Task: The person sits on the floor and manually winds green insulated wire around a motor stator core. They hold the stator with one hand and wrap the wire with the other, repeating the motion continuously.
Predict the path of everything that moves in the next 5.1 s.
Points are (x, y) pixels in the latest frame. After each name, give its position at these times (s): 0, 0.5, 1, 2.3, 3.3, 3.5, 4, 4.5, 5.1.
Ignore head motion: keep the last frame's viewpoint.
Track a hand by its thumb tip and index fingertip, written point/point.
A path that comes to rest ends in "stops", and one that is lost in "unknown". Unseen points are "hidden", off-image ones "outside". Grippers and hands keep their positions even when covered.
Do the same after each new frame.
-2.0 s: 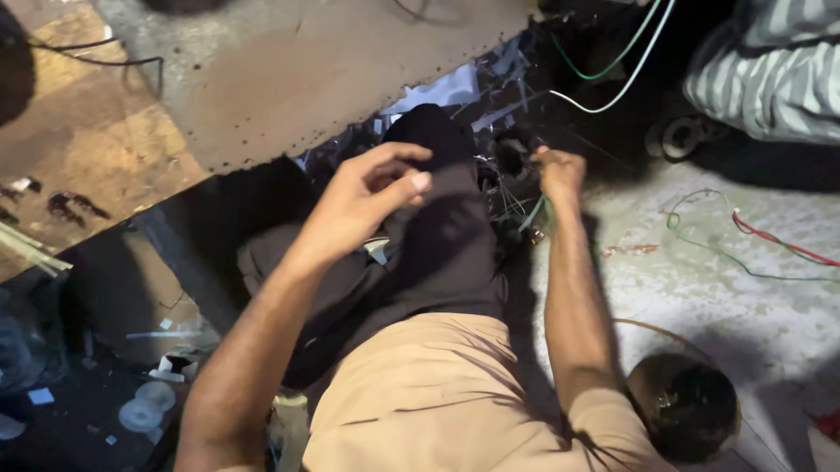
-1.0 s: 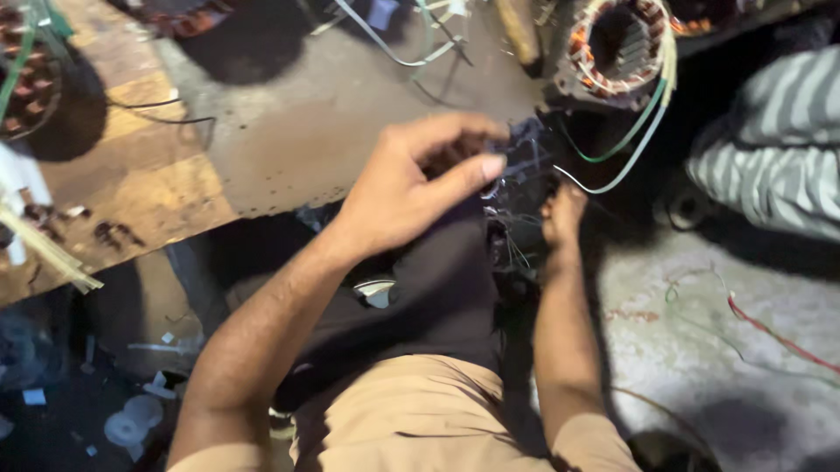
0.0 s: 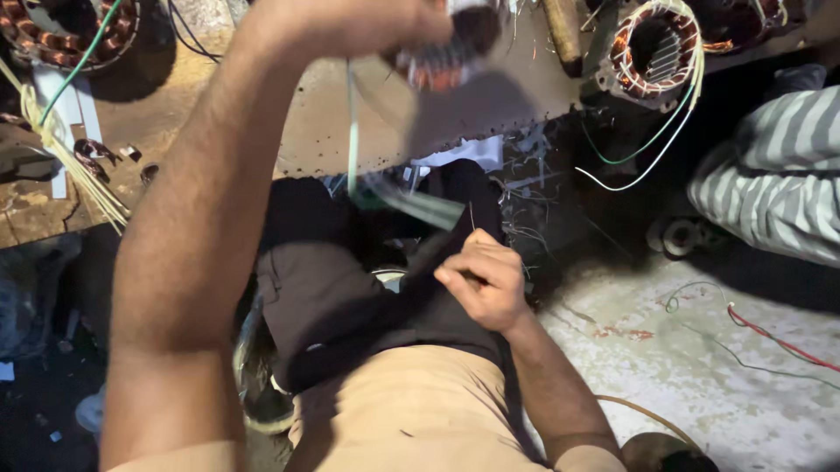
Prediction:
copper-wound motor stator with green and white leads: (444, 46) (442, 136) (418, 125) (420, 134) (423, 129) (425, 128) (430, 119) (424, 116) (424, 122)
thin blade tool with wooden handle: (474, 226) (445, 207) (431, 186) hidden (436, 184) (436, 178) hidden hidden (414, 185)
left hand: (437, 36)/(431, 2) (490, 188)/(488, 95) (478, 122)/(441, 51) (481, 136)/(435, 89) (481, 132)/(429, 97) (480, 132)/(434, 87) (486, 123)/(440, 83) (446, 92)/(424, 69) (456, 93)/(433, 46)
right hand: (438, 273)/(446, 273) (402, 270)/(417, 272) (404, 248)/(419, 251) (370, 198)/(392, 206) (409, 224)/(434, 240) (397, 227)/(431, 239) (377, 199)/(387, 192) (359, 204)/(390, 218) (392, 235)/(428, 254)

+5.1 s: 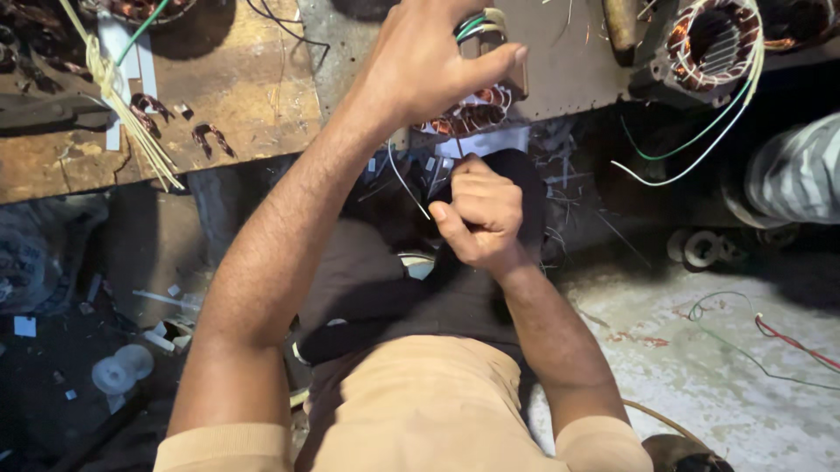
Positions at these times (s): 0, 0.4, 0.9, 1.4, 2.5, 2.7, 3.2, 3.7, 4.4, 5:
copper-wound motor stator with green and white leads: (475, 89) (474, 89) (470, 89) (468, 86) (485, 91) (485, 89) (479, 91) (486, 94) (481, 98) (484, 104)
left hand: (515, 59)/(495, 7) (511, 53)/(488, 9) (507, 58)/(492, 14) (507, 57)/(489, 18) (515, 65)/(499, 16) (526, 54)/(498, 8) (531, 55)/(493, 20) (533, 58)/(503, 32) (536, 64)/(500, 41) (543, 73)/(512, 47)
right hand: (434, 204)/(468, 226) (442, 206)/(474, 229) (442, 203)/(474, 226) (407, 212)/(453, 229) (402, 164)/(439, 193) (419, 212)/(460, 239) (452, 194)/(481, 221) (405, 164)/(447, 189) (461, 200)/(490, 227) (410, 168)/(449, 195)

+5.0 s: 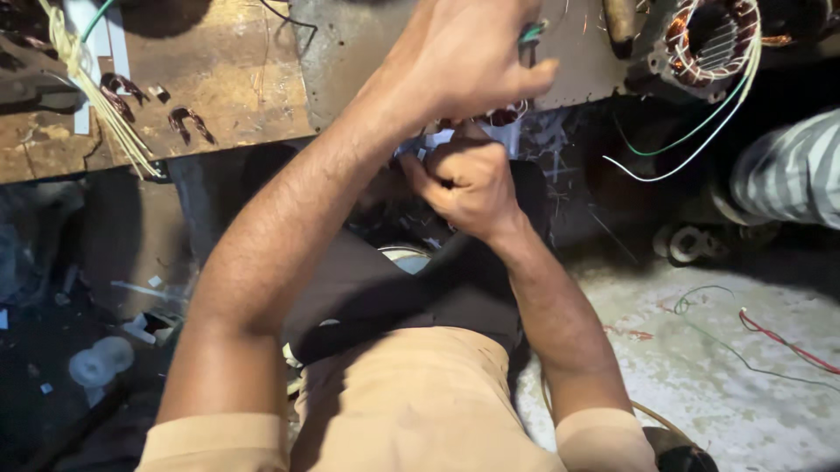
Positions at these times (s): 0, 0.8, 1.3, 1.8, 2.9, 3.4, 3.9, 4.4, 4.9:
left hand: (547, 67)/(514, 40) (547, 98)/(513, 46) (535, 78)/(507, 45) (537, 77)/(510, 45) (540, 78)/(528, 37) (534, 78)/(511, 44) (537, 76)/(514, 41) stops
right hand: (411, 163)/(451, 190) (441, 203)/(480, 233) (477, 187)/(495, 217) (459, 187)/(486, 213) (410, 160)/(444, 185) (456, 195)/(489, 222) (485, 194)/(525, 217) (470, 202)/(507, 226) (463, 199)/(499, 226)

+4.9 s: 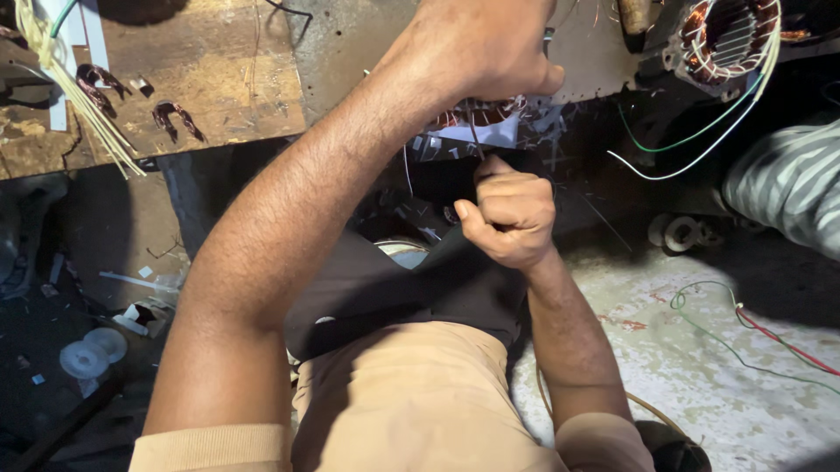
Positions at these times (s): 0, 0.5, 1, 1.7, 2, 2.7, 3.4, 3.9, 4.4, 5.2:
copper-wound motor stator with green and white leads: (480, 94) (482, 86) (484, 92) (460, 93) (451, 94) (445, 93) (448, 86) (450, 89) (455, 91) (459, 93)
thin blade tool with wooden handle: (480, 153) (474, 166) (467, 177) (514, 215) (461, 215) (443, 166) stops
left hand: (542, 77)/(514, 41) (543, 70)/(525, 29) (563, 110)/(537, 29) (536, 56)/(492, 16) (501, 71)/(469, 30) (489, 70)/(474, 39) (485, 59)/(478, 30) (489, 60)/(477, 35) (502, 68)/(486, 37) (506, 76)/(491, 42)
right hand: (459, 200)/(495, 229) (420, 159)/(448, 187) (428, 224)/(467, 252) (454, 282)/(481, 303) (421, 279)/(459, 297) (435, 210)/(470, 233) (380, 184)/(424, 211) (414, 218)/(452, 244) (399, 229)/(449, 249) (382, 228)/(426, 250)

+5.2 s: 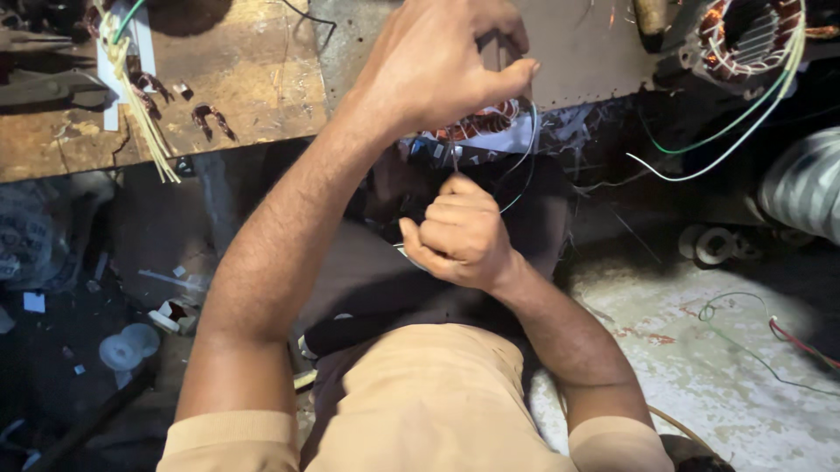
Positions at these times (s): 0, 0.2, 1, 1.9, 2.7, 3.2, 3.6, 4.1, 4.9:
thin blade tool with wooden handle: (455, 168) (458, 167) hidden (458, 165) (465, 167) (469, 169) (465, 173) (461, 178) (476, 151)
left hand: (524, 75)/(510, 42) (527, 73)/(511, 42) (531, 79)/(515, 48) (520, 65)/(504, 41) (521, 70)/(507, 42) (532, 71)/(520, 47) (534, 76)/(516, 46) (536, 81)/(518, 55) (545, 86)/(524, 59)
right hand: (399, 223)/(442, 246) (412, 219)/(457, 246) (405, 206)/(439, 206) (425, 215)/(462, 240) (403, 170)/(443, 202) (446, 214)/(482, 243) (427, 181)/(466, 213) (415, 216)/(454, 243) (431, 192)/(475, 221)

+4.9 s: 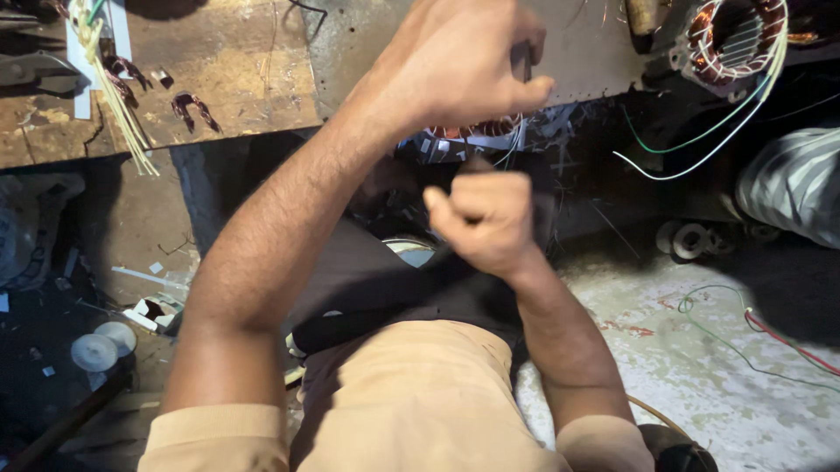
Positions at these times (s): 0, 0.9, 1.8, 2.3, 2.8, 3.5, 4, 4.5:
thin blade tool with wooden handle: (471, 152) hidden (464, 166) (461, 155) (457, 144) (473, 161) (472, 176) (471, 191)
left hand: (539, 89)/(518, 62) (554, 117)/(510, 55) (528, 103)/(481, 60) (528, 100)/(489, 58) (534, 95)/(498, 46) (529, 99)/(490, 58) (532, 94)/(502, 52) unknown
right hand: (427, 192)/(470, 221) (411, 161)/(439, 194) (434, 214)/(466, 241) (421, 167)/(459, 200) (413, 189)/(453, 218) (443, 205)/(486, 231) (409, 170)/(434, 192) (435, 231)/(469, 255)

